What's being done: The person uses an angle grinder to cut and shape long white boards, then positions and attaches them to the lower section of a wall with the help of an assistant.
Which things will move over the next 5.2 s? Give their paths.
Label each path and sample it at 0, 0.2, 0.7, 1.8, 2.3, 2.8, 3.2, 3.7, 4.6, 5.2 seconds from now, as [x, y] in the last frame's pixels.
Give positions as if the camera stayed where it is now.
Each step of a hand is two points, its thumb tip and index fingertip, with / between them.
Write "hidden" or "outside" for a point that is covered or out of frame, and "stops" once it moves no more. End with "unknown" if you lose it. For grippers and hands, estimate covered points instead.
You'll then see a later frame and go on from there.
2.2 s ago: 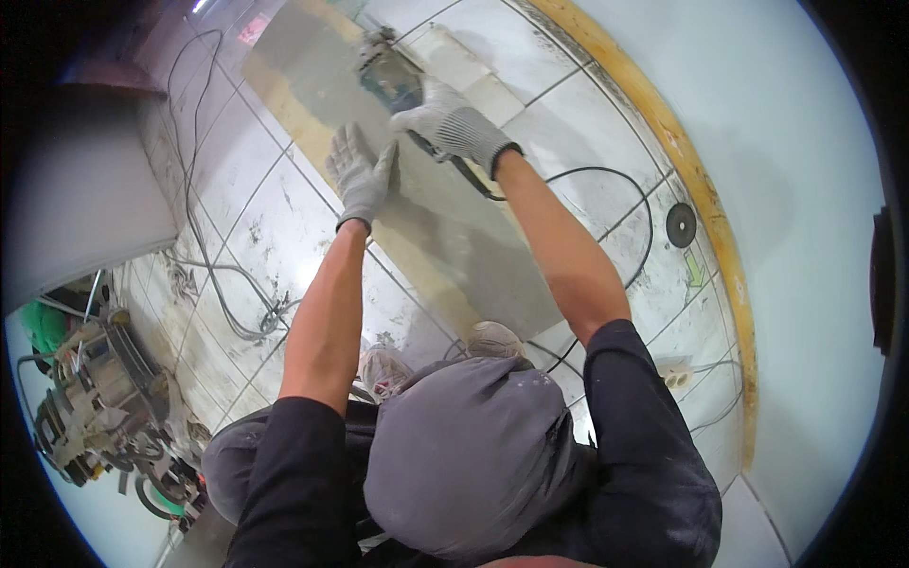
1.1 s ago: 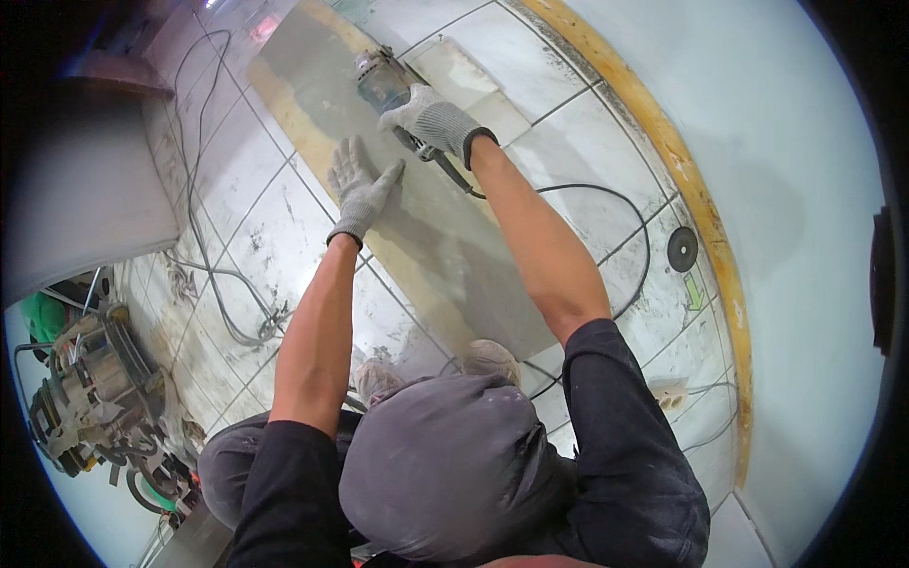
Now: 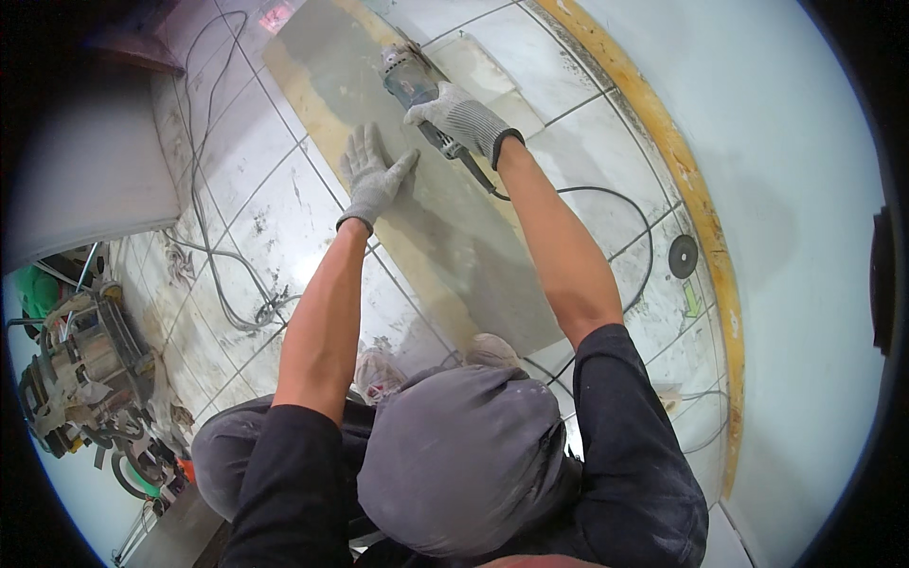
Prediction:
teal corded angle grinder: [415, 85] [422, 91] [419, 90] [427, 100] [434, 105] [440, 113] [442, 114] [446, 122] [455, 133] [461, 139]
right hand: [407, 128]/[429, 108] [415, 125]/[434, 112] [410, 122]/[436, 111] [422, 134]/[450, 123] [430, 140]/[454, 125] [441, 150]/[461, 137] [442, 152]/[464, 138] [449, 160]/[468, 142] [457, 173]/[480, 150] [465, 180]/[481, 162]

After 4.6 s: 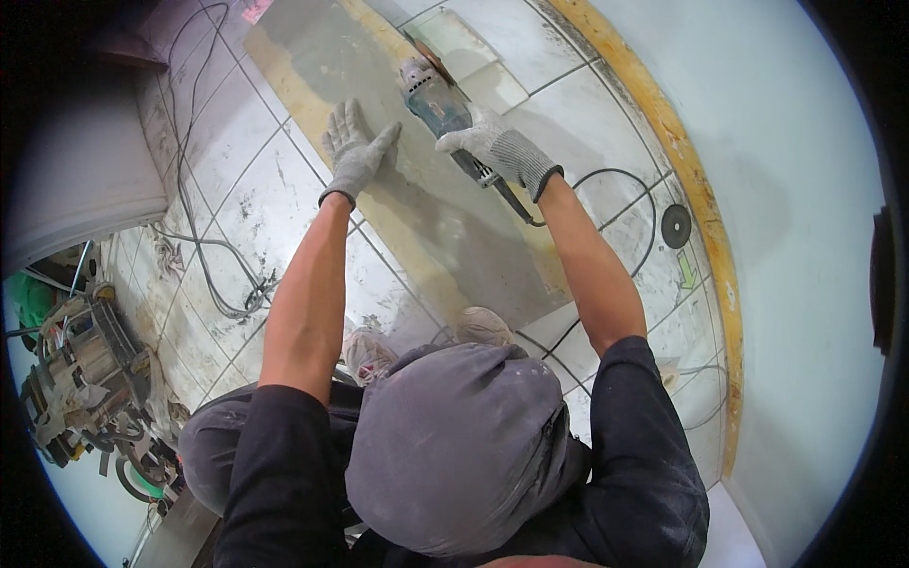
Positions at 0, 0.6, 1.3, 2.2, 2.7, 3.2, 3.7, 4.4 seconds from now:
teal corded angle grinder: [438, 105] [444, 111] [457, 127] [463, 134] [462, 135] [470, 144] [475, 149] [479, 156]
right hand: [440, 144]/[463, 122] [448, 151]/[465, 135] [461, 169]/[479, 151] [467, 178]/[487, 163] [465, 177]/[484, 161] [475, 189]/[492, 168] [478, 193]/[494, 173] [484, 200]/[502, 179]

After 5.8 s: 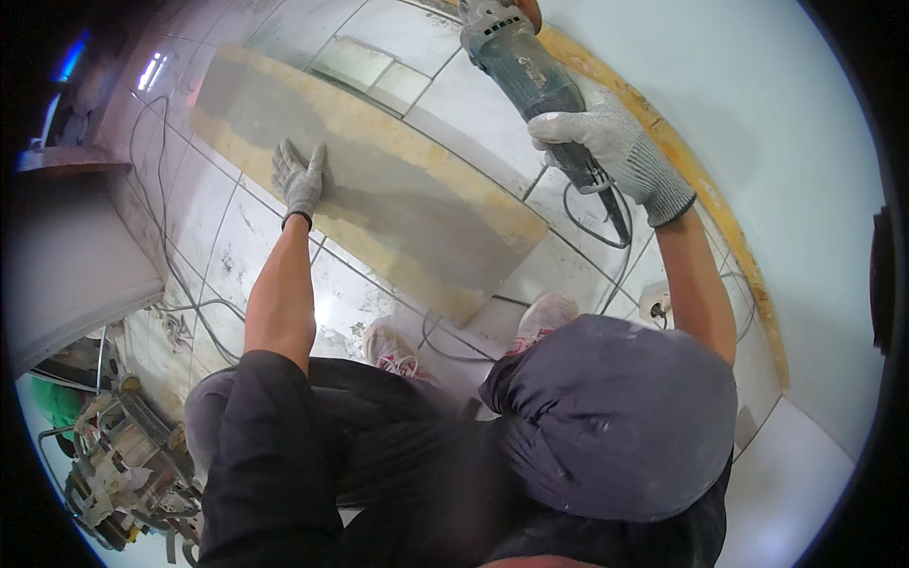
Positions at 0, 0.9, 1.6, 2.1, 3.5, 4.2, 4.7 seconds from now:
teal corded angle grinder: [533, 82] [571, 122] [413, 141] [396, 147] [400, 153] stops
right hand: [538, 122]/[530, 91] [583, 168]/[566, 134] [432, 182]/[430, 157] [410, 183]/[418, 161] [413, 190]/[423, 168] [423, 197]/[430, 170] [421, 197]/[429, 168]

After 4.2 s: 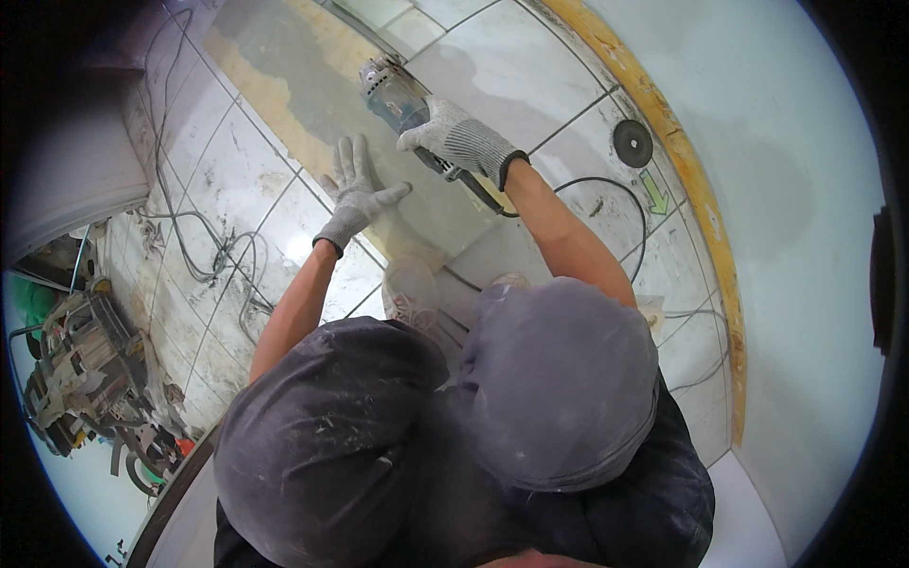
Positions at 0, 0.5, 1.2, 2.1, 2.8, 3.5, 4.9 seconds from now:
teal corded angle grinder: [398, 101] [398, 101] [406, 112] [416, 119] [420, 125] [428, 133] [442, 146]
right hand: [403, 145]/[422, 120] [402, 144]/[422, 119] [414, 158]/[434, 131] [422, 164]/[438, 130] [427, 169]/[445, 135] [435, 179]/[451, 148] [451, 195]/[465, 160]

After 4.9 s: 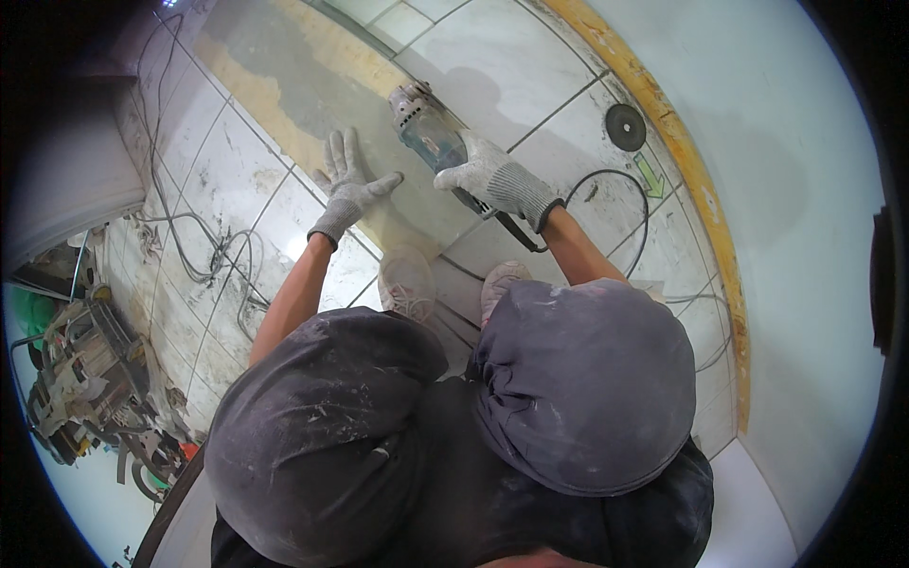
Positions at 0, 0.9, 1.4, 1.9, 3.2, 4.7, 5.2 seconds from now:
teal corded angle grinder: [433, 135] [441, 142] [445, 147] [448, 149] [458, 160] [470, 169] [478, 177]
right hand: [444, 182]/[457, 148] [451, 189]/[466, 152] [456, 194]/[470, 158] [459, 195]/[473, 158] [469, 206]/[485, 171] [480, 217]/[495, 172] [490, 227]/[500, 182]

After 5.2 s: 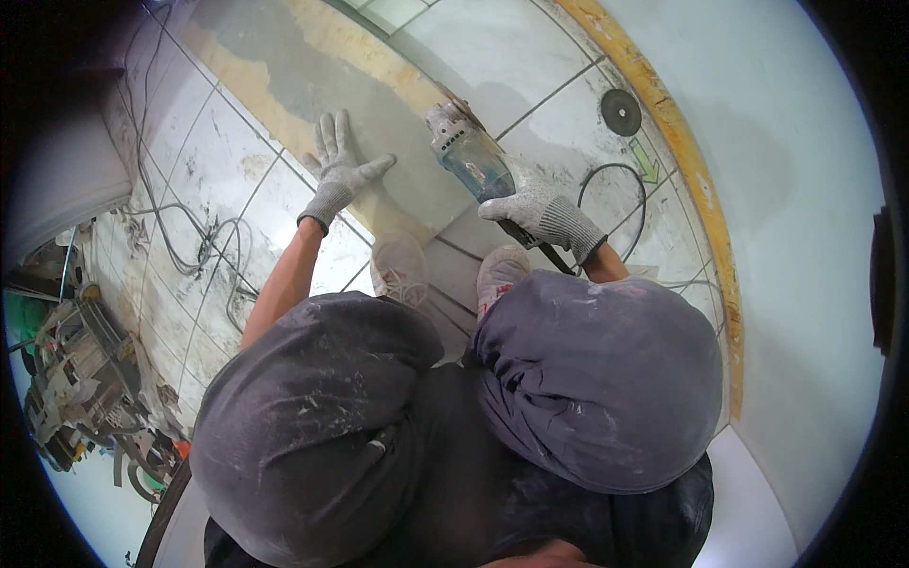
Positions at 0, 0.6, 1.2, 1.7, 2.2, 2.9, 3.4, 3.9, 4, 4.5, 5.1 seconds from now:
teal corded angle grinder: [474, 159] [477, 160] [481, 167] [483, 169] [489, 180] [494, 184] [496, 184] [497, 185] [499, 188] stops
right hand: [487, 209]/[496, 164] [491, 213]/[501, 169] [493, 218]/[503, 172] [494, 219]/[506, 173] [498, 230]/[508, 178] [505, 234]/[522, 176] [504, 236]/[515, 178] [507, 237]/[519, 176] [510, 240]/[521, 177] [508, 240]/[520, 183] [510, 243]/[521, 185]

